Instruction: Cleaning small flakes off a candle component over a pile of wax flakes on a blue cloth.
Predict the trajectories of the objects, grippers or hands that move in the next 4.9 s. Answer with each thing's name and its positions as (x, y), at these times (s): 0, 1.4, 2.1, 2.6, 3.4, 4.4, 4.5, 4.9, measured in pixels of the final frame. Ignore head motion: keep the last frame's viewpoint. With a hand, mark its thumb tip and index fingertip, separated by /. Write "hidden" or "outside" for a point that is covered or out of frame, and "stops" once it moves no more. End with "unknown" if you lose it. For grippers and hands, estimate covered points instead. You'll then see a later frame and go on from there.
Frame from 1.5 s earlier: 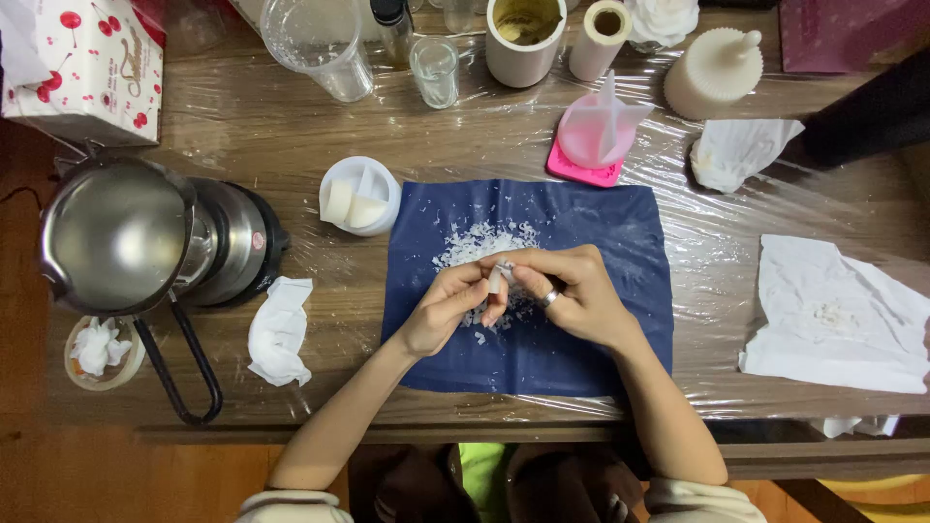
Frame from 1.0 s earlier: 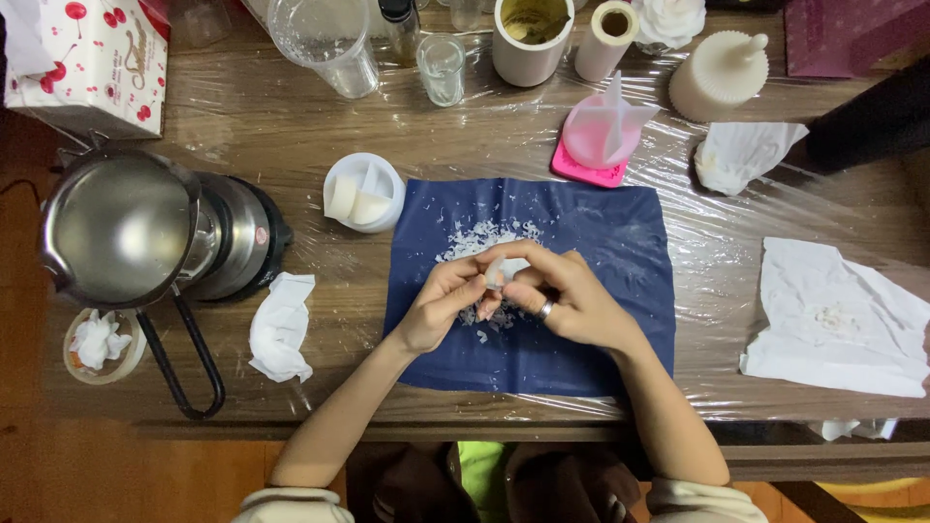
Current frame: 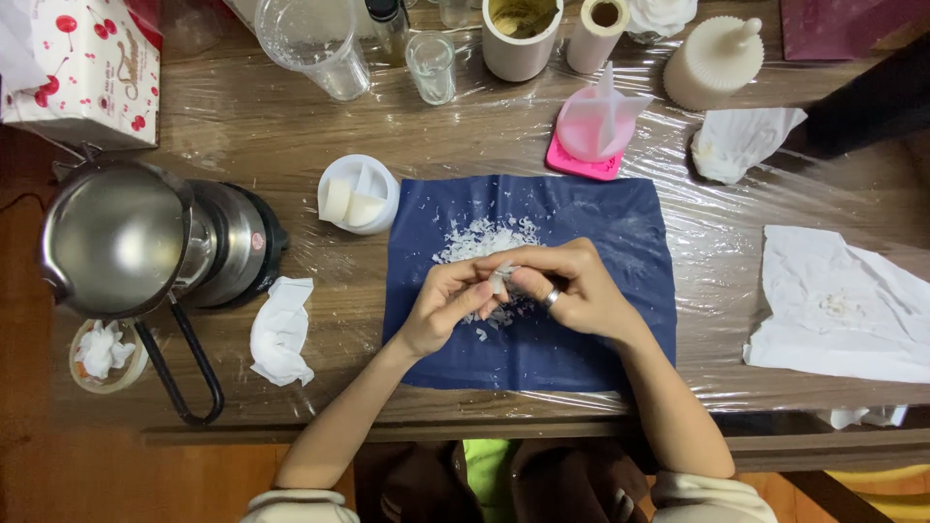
small metal scraper blade: (507, 272) (509, 277) (519, 266) (504, 274) (517, 260) (498, 297) (501, 299) (529, 259)
left hand: (487, 286)/(508, 276) (488, 284)/(478, 296) (495, 287)/(483, 303) (496, 284)/(487, 295) (494, 280)/(484, 291) (487, 294)/(479, 305) (489, 298)/(481, 307) (494, 303)/(487, 317)
right hand: (510, 268)/(484, 266) (506, 298)/(477, 277) (536, 257)/(504, 252) (508, 276)/(480, 268) (530, 249)/(503, 245) (502, 300)/(475, 292) (507, 300)/(480, 291) (551, 255)/(521, 248)

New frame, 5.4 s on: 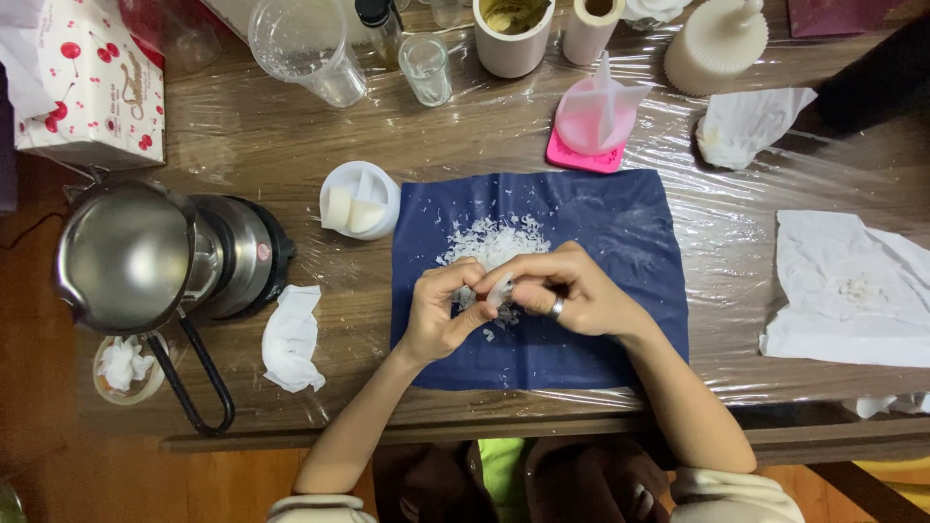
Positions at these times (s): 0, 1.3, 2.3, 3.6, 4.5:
small metal scraper blade: (507, 288) (521, 270) (506, 282) (508, 284) hidden
left hand: (503, 303)/(483, 305) (508, 317)/(489, 312) (506, 316)/(485, 310) (507, 304)/(488, 302) (520, 314)/(493, 311)
right hand: (512, 293)/(484, 288) (531, 279)/(498, 269) (506, 306)/(472, 267) (511, 283)/(484, 287) (511, 290)/(500, 309)

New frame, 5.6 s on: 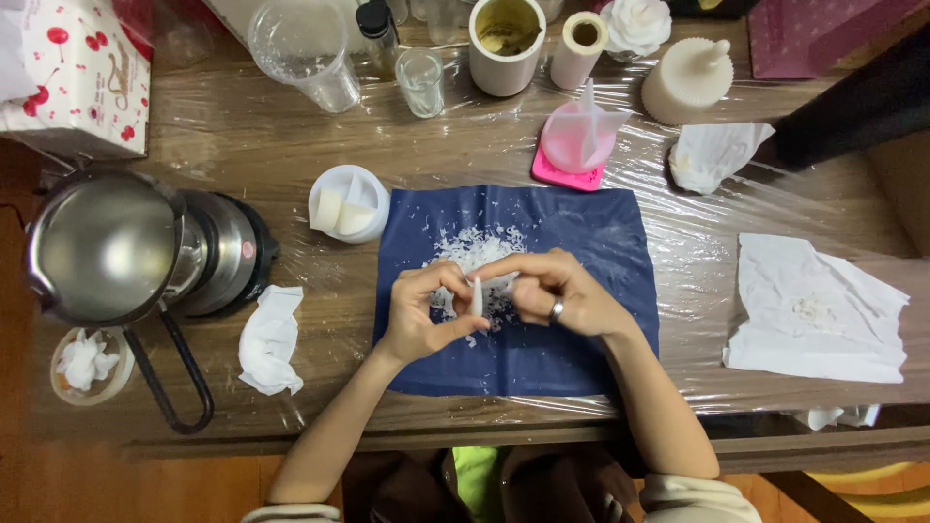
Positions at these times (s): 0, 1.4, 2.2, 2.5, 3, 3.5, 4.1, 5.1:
small metal scraper blade: (501, 286) (498, 292) (494, 296) (502, 285) (497, 296) (506, 275) (499, 298) (500, 305)
right hand: (514, 294)/(479, 283) (499, 312)/(481, 299) (500, 306)/(480, 302) (503, 285)/(499, 313) (497, 314)/(479, 300) (508, 284)/(505, 304) (504, 307)/(486, 299) (506, 311)/(488, 303)

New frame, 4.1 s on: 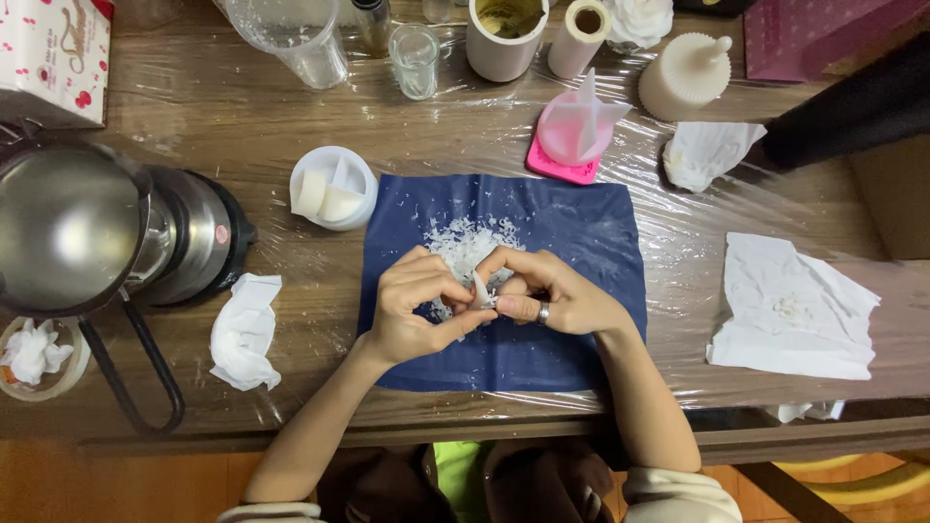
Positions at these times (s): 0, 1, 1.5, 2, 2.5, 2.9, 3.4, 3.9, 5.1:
small white wax piece: (480, 289) (484, 298) (476, 277) (489, 286) (483, 277) (482, 289) (481, 280) (474, 271) (474, 275)
small metal scraper blade: (493, 295) (493, 302) (487, 291) (501, 266) (485, 287) (500, 269) (492, 283) (492, 273) (488, 274)
left hand: (495, 306)/(471, 309) (485, 304)/(473, 306) (473, 282)/(473, 297) (481, 293)/(475, 314) (477, 287)/(474, 306) (477, 298)/(470, 318) (473, 287)/(467, 307) (472, 283)/(470, 300) (478, 287)/(467, 292)
right hand: (498, 305)/(479, 296) (499, 309)/(481, 300) (487, 301)/(462, 280) (503, 269)/(500, 294) (487, 291)/(472, 286) (505, 273)/(492, 300) (491, 286)/(469, 286) (495, 290)/(470, 274) (492, 279)/(477, 276)

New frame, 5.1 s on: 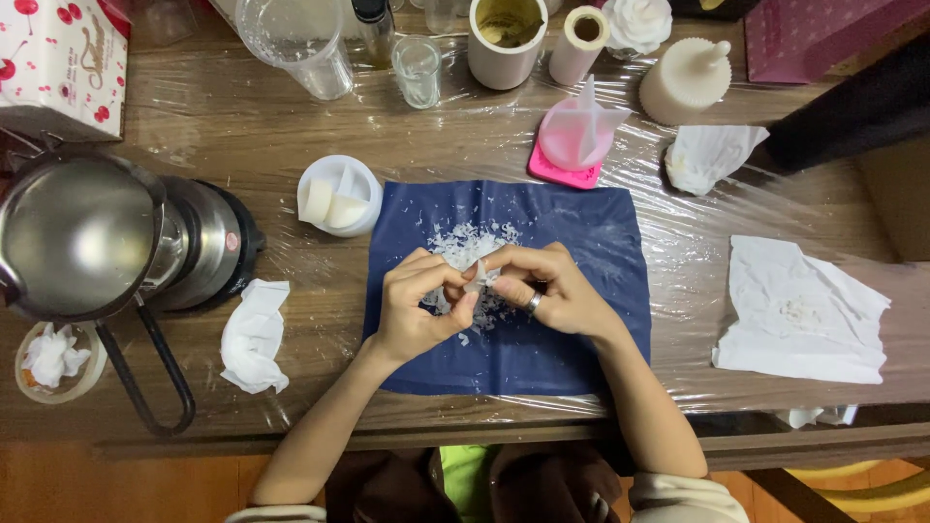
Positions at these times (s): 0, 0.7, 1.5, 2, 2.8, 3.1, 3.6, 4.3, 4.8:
small white wax piece: (477, 278) (476, 276) (470, 274) (477, 282) (476, 290) (478, 275) (470, 277) (453, 238) (463, 232)
small metal scraper blade: (490, 276) (492, 271) (488, 274) (497, 277) (503, 265) (493, 281) (498, 255) (486, 248) (484, 247)
left hand: (480, 289)/(469, 294) (479, 286)/(468, 291) (471, 283)/(465, 309) (474, 291)/(467, 317) (475, 299)/(462, 321) (481, 292)/(471, 312) (473, 294)/(457, 307) (455, 249)/(445, 264) (451, 242)/(468, 264)
right hand: (494, 281)/(479, 278) (489, 284)/(475, 279) (490, 292)/(471, 274) (500, 287)/(481, 288) (508, 269)/(504, 303) (494, 295)/(477, 279) (517, 249)/(497, 263) (488, 249)/(504, 254) (490, 259)/(475, 232)

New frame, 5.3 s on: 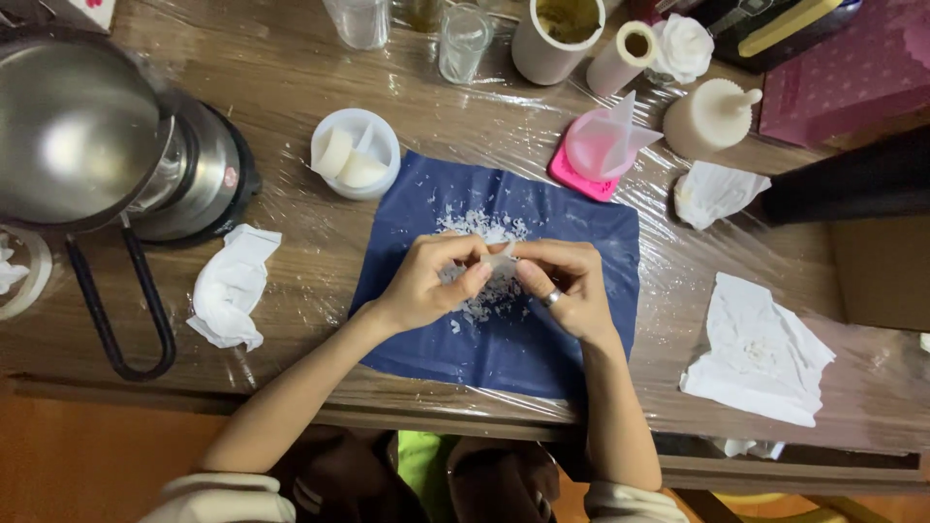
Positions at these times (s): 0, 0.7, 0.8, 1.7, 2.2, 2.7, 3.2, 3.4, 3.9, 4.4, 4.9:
small white wax piece: (500, 259) (501, 265) (503, 266) (497, 267) (495, 274) (494, 268) (493, 278) (490, 271) (497, 287) (489, 272) (498, 276)
small metal scraper blade: (513, 260) hidden hidden hidden (512, 267) (498, 282) (517, 256) (511, 268) (527, 244) (493, 283) (513, 258)
left hand: (491, 265)/(479, 284) (496, 269)/(487, 282) (497, 271)/(488, 282) (496, 280)/(478, 281) (497, 290)/(478, 298) (493, 280)/(474, 288) (497, 288)/(474, 300) (495, 283)/(472, 293) (500, 300)/(473, 307) (491, 284)/(465, 294) (497, 289)/(476, 312)
right hand: (516, 266)/(502, 254) (513, 279)/(501, 259) (509, 283)/(500, 261) (507, 286)/(493, 261) (515, 272)/(500, 269) (506, 284)/(489, 265) (527, 262)/(503, 266) (513, 284)/(493, 255) (533, 252)/(515, 256) (499, 286)/(485, 264) (517, 263)/(500, 278)

